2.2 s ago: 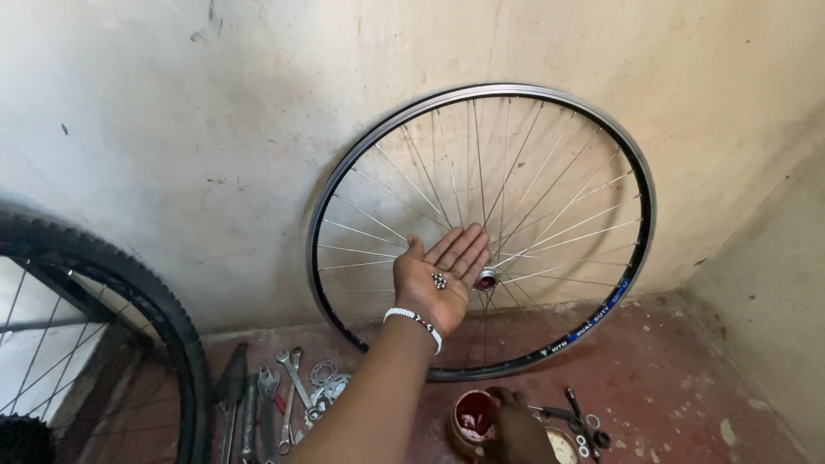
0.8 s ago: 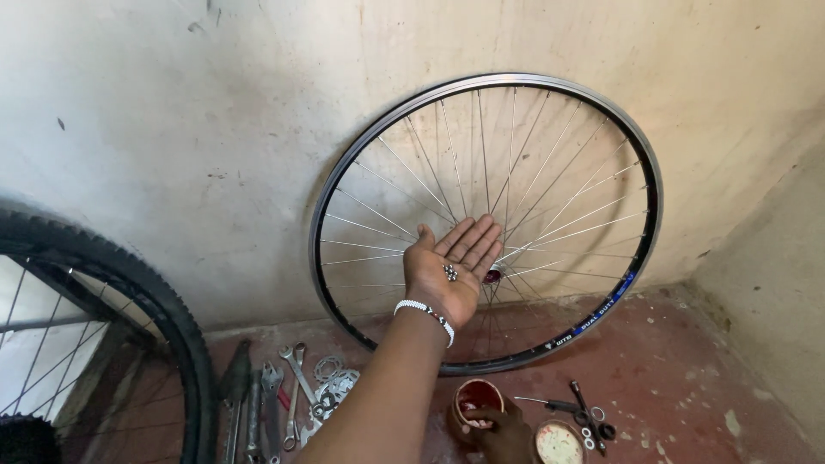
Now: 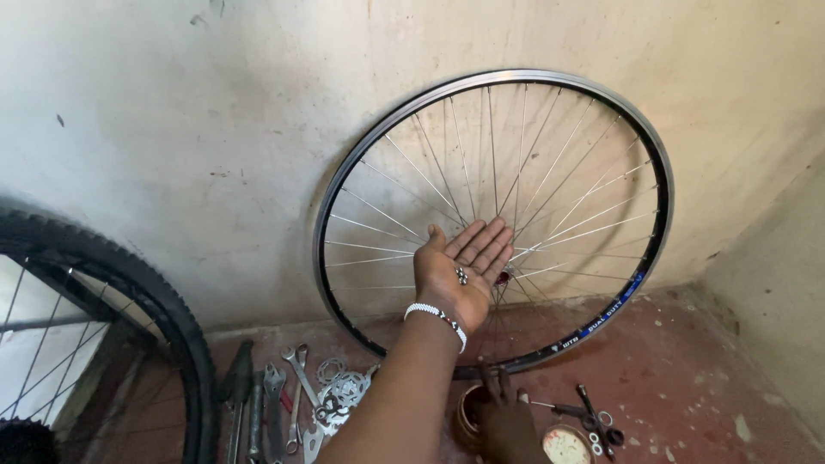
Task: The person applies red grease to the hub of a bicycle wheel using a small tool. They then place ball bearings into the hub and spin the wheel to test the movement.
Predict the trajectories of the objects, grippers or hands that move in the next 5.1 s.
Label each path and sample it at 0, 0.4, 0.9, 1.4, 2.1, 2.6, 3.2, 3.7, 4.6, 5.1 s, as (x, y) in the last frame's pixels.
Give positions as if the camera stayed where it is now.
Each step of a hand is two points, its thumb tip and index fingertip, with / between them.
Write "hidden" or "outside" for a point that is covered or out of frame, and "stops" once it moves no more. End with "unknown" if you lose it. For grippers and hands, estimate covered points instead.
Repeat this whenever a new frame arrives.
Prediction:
handful of steel ball bearings: (462, 276) (465, 275) (457, 284) (465, 277) (472, 278) (477, 278) (460, 273) (440, 275) (448, 276) (452, 278)
left hand: (428, 230)/(480, 222) (427, 224)/(479, 218) (419, 234)/(479, 227) (424, 229)/(495, 219) (428, 231)/(501, 223) (426, 227)/(507, 219) (411, 237)/(482, 218) (402, 233)/(461, 219) (410, 230)/(467, 224) (415, 232)/(471, 225)
right hand: (483, 426)/(491, 412) (485, 411)/(486, 384) (491, 415)/(487, 396) (525, 281)/(503, 268) (506, 283)/(486, 268) (501, 281)/(477, 260) (536, 270)/(530, 268) (499, 313)/(503, 278) (494, 324)/(505, 275) (478, 331)/(491, 283)

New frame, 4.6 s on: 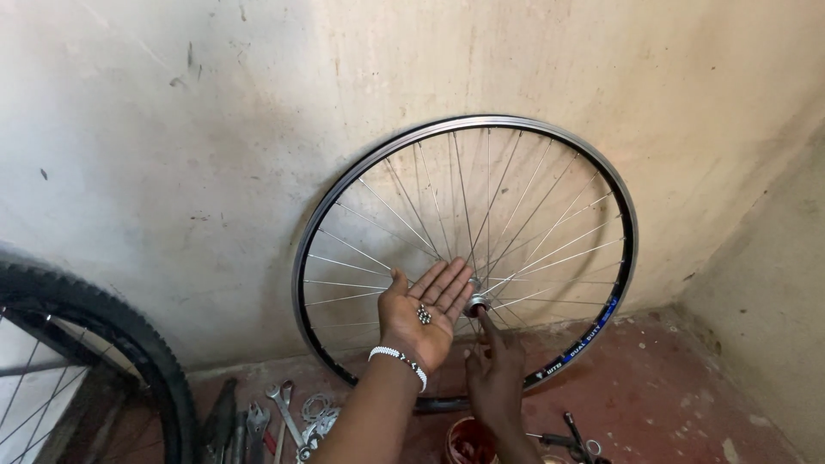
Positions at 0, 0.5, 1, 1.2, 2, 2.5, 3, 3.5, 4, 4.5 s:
left hand: (388, 271)/(442, 263) (392, 273)/(445, 264) (391, 279)/(443, 257) (386, 275)/(446, 253) (388, 270)/(460, 261) (380, 275)/(441, 261) (385, 269)/(445, 261) (389, 270)/(449, 262) (388, 270)/(448, 261) (400, 284)/(443, 276)
right hand: (473, 358)/(482, 310) (459, 364)/(470, 316) (486, 333)/(483, 311) (469, 323)/(458, 300) (477, 303)/(473, 296) (482, 347)/(489, 316) (477, 364)/(490, 308) (469, 365)/(481, 310) (468, 349)/(479, 315) (485, 368)/(479, 350)

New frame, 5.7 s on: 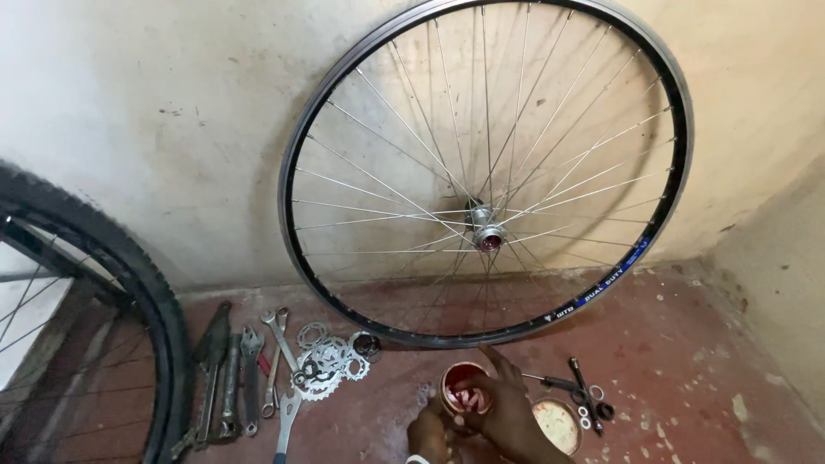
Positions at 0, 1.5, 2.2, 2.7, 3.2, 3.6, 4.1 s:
handful of steel ball bearings: hidden (434, 356) (435, 367) (432, 390) (454, 323) (462, 315) (460, 311)
left hand: (426, 382)/(448, 415) (417, 325)/(437, 317) (415, 334)/(440, 327) (416, 362)/(438, 353) (444, 298)/(466, 266) (473, 294)/(481, 252) (468, 279)/(474, 244)
right hand: (457, 422)/(458, 388) (487, 405)/(470, 383) (488, 411)/(480, 378) (489, 406)/(488, 374) (497, 372)/(520, 342) (507, 347)/(532, 318) (498, 339)/(504, 302)

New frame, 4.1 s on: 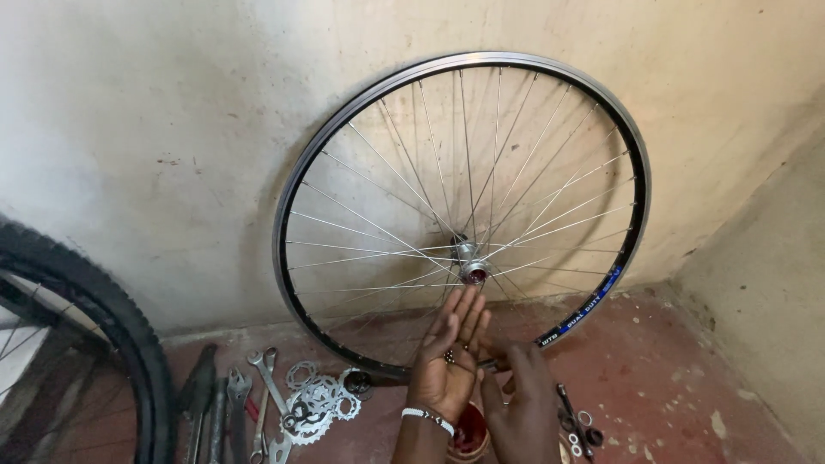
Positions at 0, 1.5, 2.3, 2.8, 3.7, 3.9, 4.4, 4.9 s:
handful of steel ball bearings: (450, 356) (465, 356) hidden hidden hidden hidden hidden (441, 322)
left hand: (455, 325)/(459, 290) (426, 312)/(478, 291) (447, 313)/(449, 304) (430, 283)/(438, 272) (448, 255)/(451, 240) (447, 254)/(451, 239) (445, 255)/(450, 242) (419, 286)/(439, 266)
right hand: (487, 381)/(490, 345) (488, 369)/(482, 343) (542, 302)/(536, 258) (524, 319)/(532, 292) (485, 332)/(500, 278) (484, 332)/(496, 276) (483, 330)/(489, 278) (482, 338)/(479, 312)

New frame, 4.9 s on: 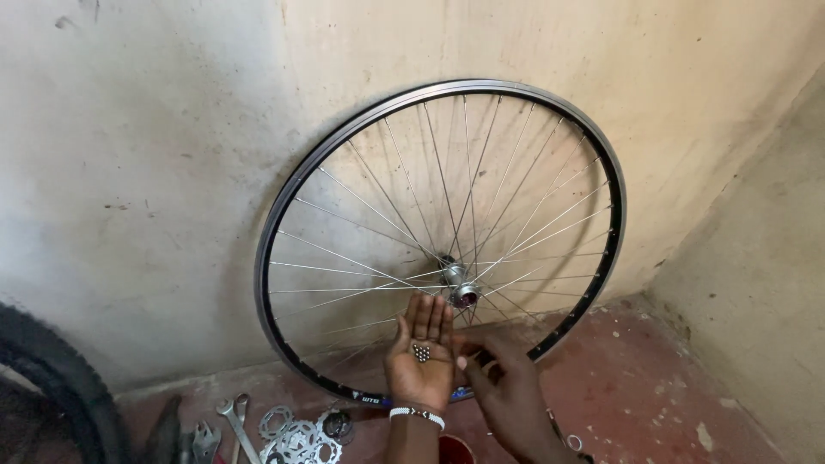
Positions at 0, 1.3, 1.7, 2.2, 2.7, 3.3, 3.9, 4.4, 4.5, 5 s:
handful of steel ball bearings: (421, 352) (428, 369) (427, 370) (427, 367) (430, 354) (441, 358) (439, 373) hidden hidden hidden
left hand: (397, 316)/(417, 294) (399, 328)/(410, 338) (399, 325)/(412, 337) (401, 324)/(412, 335) (391, 318)/(426, 300) (398, 319)/(447, 301) (411, 330)/(432, 329) (408, 303)/(419, 303) (415, 303)/(419, 302) (435, 280)/(442, 271)
right hand: (464, 367)/(460, 340) (475, 347)/(477, 312) (472, 355)/(477, 298) (464, 361)/(470, 302) (469, 376)/(452, 344) (464, 373)/(446, 344) (450, 364)/(457, 351) (482, 349)/(487, 330) (485, 352)/(489, 330) (484, 352)/(487, 319)

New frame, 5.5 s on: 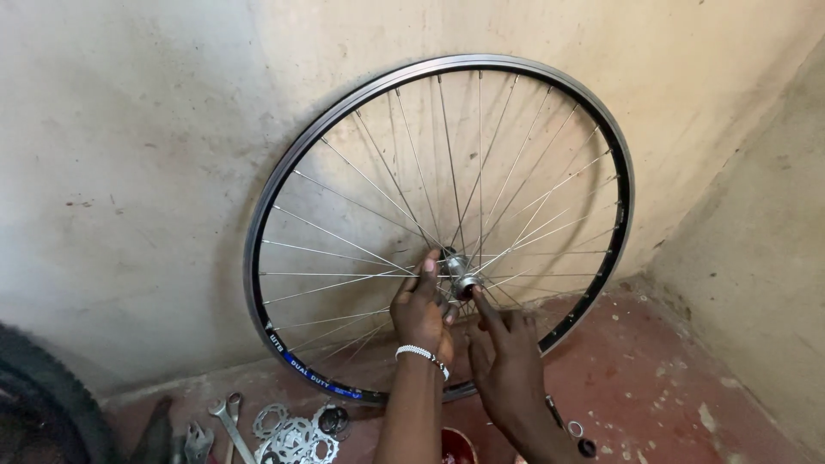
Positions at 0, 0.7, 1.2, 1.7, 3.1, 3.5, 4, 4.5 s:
handful of steel ball bearings: hidden hidden hidden hidden (429, 370) (435, 374) (440, 379) (428, 388)
left hand: (430, 259)/(437, 253) (428, 263)/(437, 257) (383, 338)/(399, 347) (431, 412)/(431, 412) (384, 332)/(432, 303) (394, 333)/(439, 305) (397, 334)/(444, 311) (395, 343)/(426, 326)
right hand: (472, 343)/(475, 290) (469, 365)/(466, 301) (459, 436)/(456, 416) (451, 461)/(452, 416) (459, 392)/(444, 364) (456, 389)/(448, 363) (458, 371)/(455, 358) (474, 348)/(474, 322)

